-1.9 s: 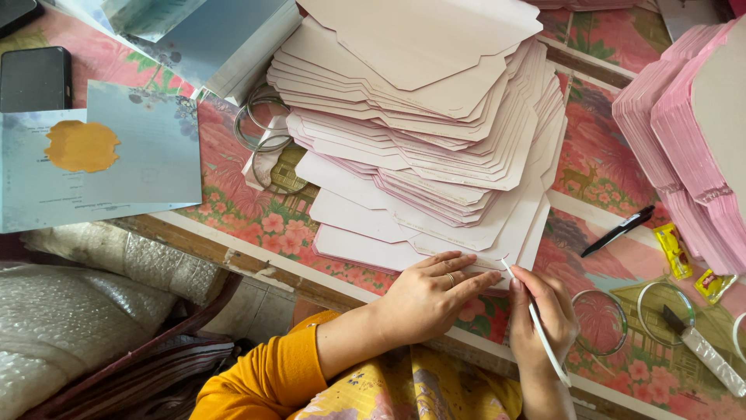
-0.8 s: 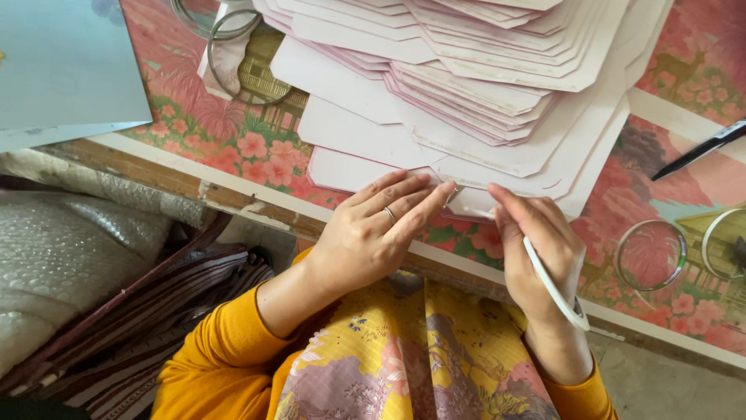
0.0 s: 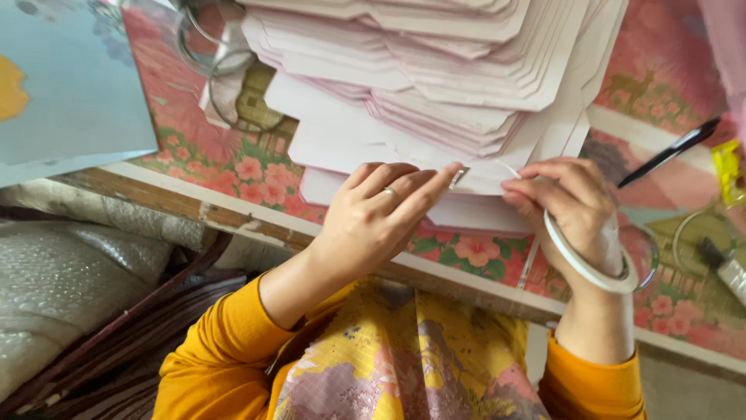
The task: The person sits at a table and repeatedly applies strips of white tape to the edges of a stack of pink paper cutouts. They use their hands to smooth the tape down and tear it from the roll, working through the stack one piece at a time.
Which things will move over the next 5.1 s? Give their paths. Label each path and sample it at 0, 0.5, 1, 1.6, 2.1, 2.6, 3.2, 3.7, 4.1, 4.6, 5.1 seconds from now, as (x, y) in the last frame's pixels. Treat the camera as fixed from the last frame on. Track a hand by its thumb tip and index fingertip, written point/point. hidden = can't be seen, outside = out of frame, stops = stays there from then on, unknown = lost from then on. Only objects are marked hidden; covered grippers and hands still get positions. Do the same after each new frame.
white tape roll: (590, 251) (537, 282) (544, 264) (581, 268) (601, 287) (557, 297) (588, 290) (599, 298) (580, 284) (526, 284) (584, 288)
small metal blade: (459, 176) hidden hidden (437, 182) (448, 187) (458, 193) hidden hidden hidden (436, 211) hidden
pale pink paper cutout: hidden hidden hidden (438, 192) (438, 192) (438, 192) (438, 192) (453, 180) (431, 155) (420, 153) (420, 153)
left hand: (421, 199)/(455, 165) (440, 171)/(472, 160) (419, 147)/(452, 124) (410, 204)/(435, 178) (508, 243)/(535, 200) (428, 215)/(453, 188) (428, 234)/(455, 214) (462, 193)/(508, 172) (463, 220)/(485, 186) (408, 230)/(432, 207) (435, 236)/(461, 213)
right hand: (509, 192)/(509, 184) (465, 227)/(465, 213) (479, 201)/(468, 188) (534, 203)/(537, 189) (556, 218)/(550, 204) (506, 235)/(503, 239) (552, 227)/(557, 225) (584, 228)/(587, 230) (536, 224)/(551, 200) (478, 221)/(478, 229) (545, 222)/(554, 224)

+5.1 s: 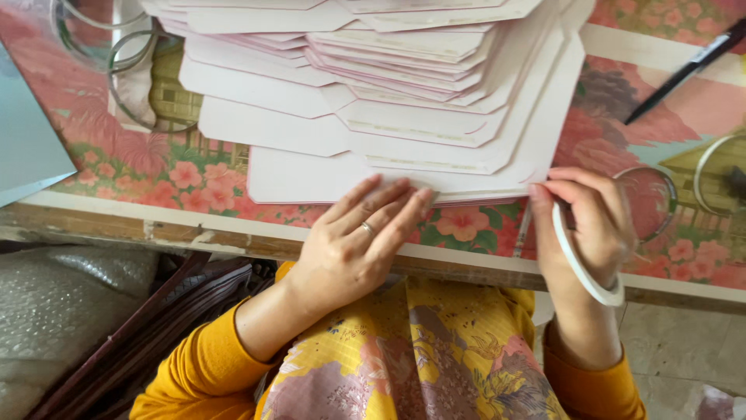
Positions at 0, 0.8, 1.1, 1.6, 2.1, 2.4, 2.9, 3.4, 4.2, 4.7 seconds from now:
white tape roll: (586, 255) (569, 252) (576, 275) (501, 269) (557, 276) (520, 267) (574, 255) (587, 284) (546, 317) (524, 277)
small metal blade: hidden hidden (500, 168) (397, 202) (410, 192) hidden hidden hidden (506, 187) (413, 197)
pale pink paper cutout: (396, 173) (398, 116) (407, 128) (387, 136) (387, 136) (387, 136) (387, 136) hidden hidden hidden
pale pink paper cutout: hidden hidden (400, 175) (400, 175) (400, 175) (400, 175) (400, 175) (409, 150) (398, 130) (379, 137)
left hand: (402, 226)/(429, 195) (359, 133)/(392, 88) (504, 234)/(495, 161) (363, 228)/(394, 200) (381, 221)/(398, 193) (374, 222)/(414, 192) (388, 226)/(430, 189) (434, 164)/(475, 154) (487, 235)/(505, 179) (366, 226)/(402, 197)
right hand: (536, 182)/(547, 184) (515, 182)/(519, 175) (538, 192)/(548, 175) (443, 192)/(434, 172) (497, 205)/(491, 186) (462, 193)/(444, 174) (525, 178)/(523, 176) (572, 183)/(575, 181) (491, 231)/(489, 223) (476, 204)/(456, 187)

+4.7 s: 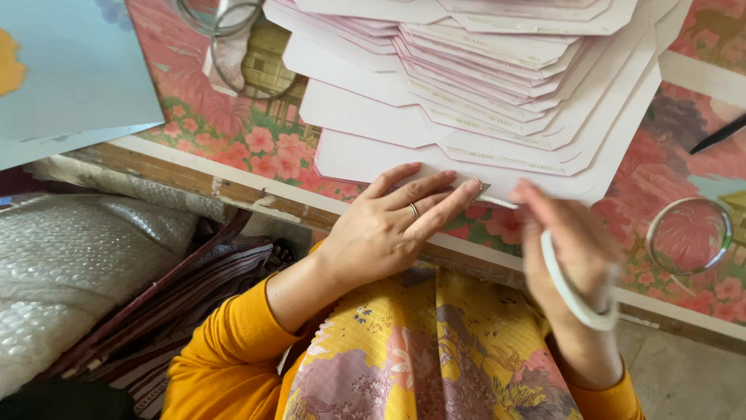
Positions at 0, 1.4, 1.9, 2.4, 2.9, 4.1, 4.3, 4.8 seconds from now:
white tape roll: (577, 282) (591, 317) (625, 275) (659, 275) (642, 272) (656, 275) (635, 272) (589, 317)
small metal blade: (483, 188) (552, 197) (481, 181) (642, 197) hidden (642, 197) (532, 135) (548, 191)
pale pink paper cutout: hidden (457, 165) (457, 165) (457, 165) (456, 147) (468, 143) hidden hidden
pale pink paper cutout: hidden hidden hidden hidden (472, 170) (472, 170) (474, 144) (436, 118)
left hand: (428, 210)/(473, 186) (524, 224)/(552, 189) (430, 207)/(472, 180) (573, 214)/(641, 190) (517, 198)/(538, 163) (570, 215)/(631, 191) (483, 150)/(528, 128) (518, 237)/(553, 183)
right hand: (536, 207)/(522, 187) (542, 238)/(545, 228) (594, 189)/(592, 182) (625, 200)/(622, 206) (608, 199)/(619, 177) (610, 192)/(602, 183) (616, 182)/(623, 177) (535, 231)/(534, 222)

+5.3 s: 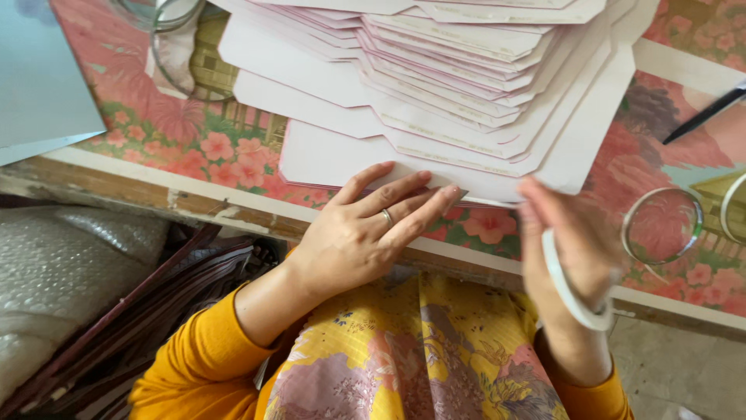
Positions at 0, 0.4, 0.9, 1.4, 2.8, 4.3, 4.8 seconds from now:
white tape roll: (576, 282) (622, 274) (619, 286) (555, 287) (601, 309) (615, 292) (614, 292)
small metal blade: (460, 195) (452, 191) (441, 185) (429, 180) (538, 193) hidden hidden
pale pink paper cutout: (431, 167) (431, 167) (413, 128) (400, 119) hidden hidden hidden
left hand: (410, 216)/(450, 191) (538, 234)/(586, 205) (415, 127)/(469, 105) (404, 208)/(424, 175) (521, 244)/(539, 183) (470, 249)/(504, 223) (462, 246)/(505, 223)
right hand: (521, 199)/(528, 186) (574, 195)/(576, 191) (576, 205)/(587, 176) (500, 204)/(496, 186) (547, 223)/(554, 216) (582, 216)/(587, 184) (578, 217)/(589, 185)

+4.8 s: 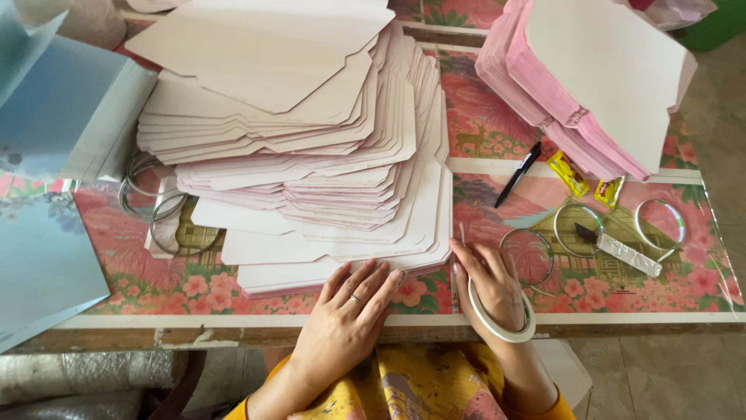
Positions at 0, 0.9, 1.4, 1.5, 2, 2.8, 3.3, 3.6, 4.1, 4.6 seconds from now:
white tape roll: (501, 307) (499, 312) (500, 308) (499, 309) (507, 320) (483, 298) (483, 293) (488, 301) (481, 287) (513, 307)
left hand: (385, 302)/(399, 274) (384, 308)/(395, 273) (385, 310)/(388, 267) (385, 312)/(389, 267) (385, 319)/(389, 268) (388, 318)/(384, 271) (388, 313)/(390, 274) (390, 313)/(389, 276) (383, 310)/(387, 272) (346, 298)/(347, 265)
right hand: (460, 264)/(452, 240) (456, 267)/(450, 242) (452, 267)/(451, 241) (452, 268)/(451, 242) (468, 277)/(462, 246) (456, 266)/(453, 250) (459, 263)/(453, 250) (461, 267)/(456, 248) (458, 264)/(455, 247) (472, 262)/(477, 248)

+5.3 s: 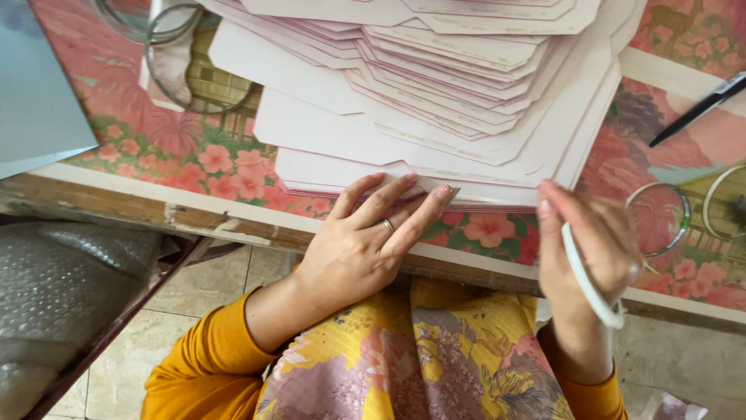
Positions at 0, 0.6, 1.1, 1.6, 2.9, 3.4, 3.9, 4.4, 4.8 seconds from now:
white tape roll: (592, 276) (638, 270) (615, 270) (543, 270) (615, 268) (571, 284) (597, 268) (612, 281) (592, 257)
small metal blade: (452, 194) (608, 201) (517, 197) (438, 194) hidden (467, 179) (452, 192) (605, 213) (454, 90)
pale pink paper cutout: (431, 175) (431, 175) (429, 135) (410, 129) hidden hidden hidden hidden hidden
pale pink paper cutout: hidden hidden (427, 175) (427, 175) (426, 135) (421, 139) (421, 139) (421, 139) hidden
pale pink paper cutout: hidden hidden hidden hidden (428, 181) (428, 181) (428, 181) (428, 181) (415, 127)
left hand: (406, 224)/(444, 193) (547, 220)/(599, 197) (490, 222)/(514, 175) (405, 222)/(433, 194) (437, 129)/(476, 109) (443, 200)/(466, 170) (415, 216)/(445, 193) (552, 235)/(597, 213) (416, 103)/(454, 76)
right hand: (547, 198)/(556, 187) (588, 200)/(592, 200) (568, 206)/(570, 185) (483, 208)/(479, 211) (565, 209)/(586, 170) (512, 217)/(515, 214) (551, 195)/(558, 199) (559, 194)/(569, 203) (541, 191)/(549, 181)

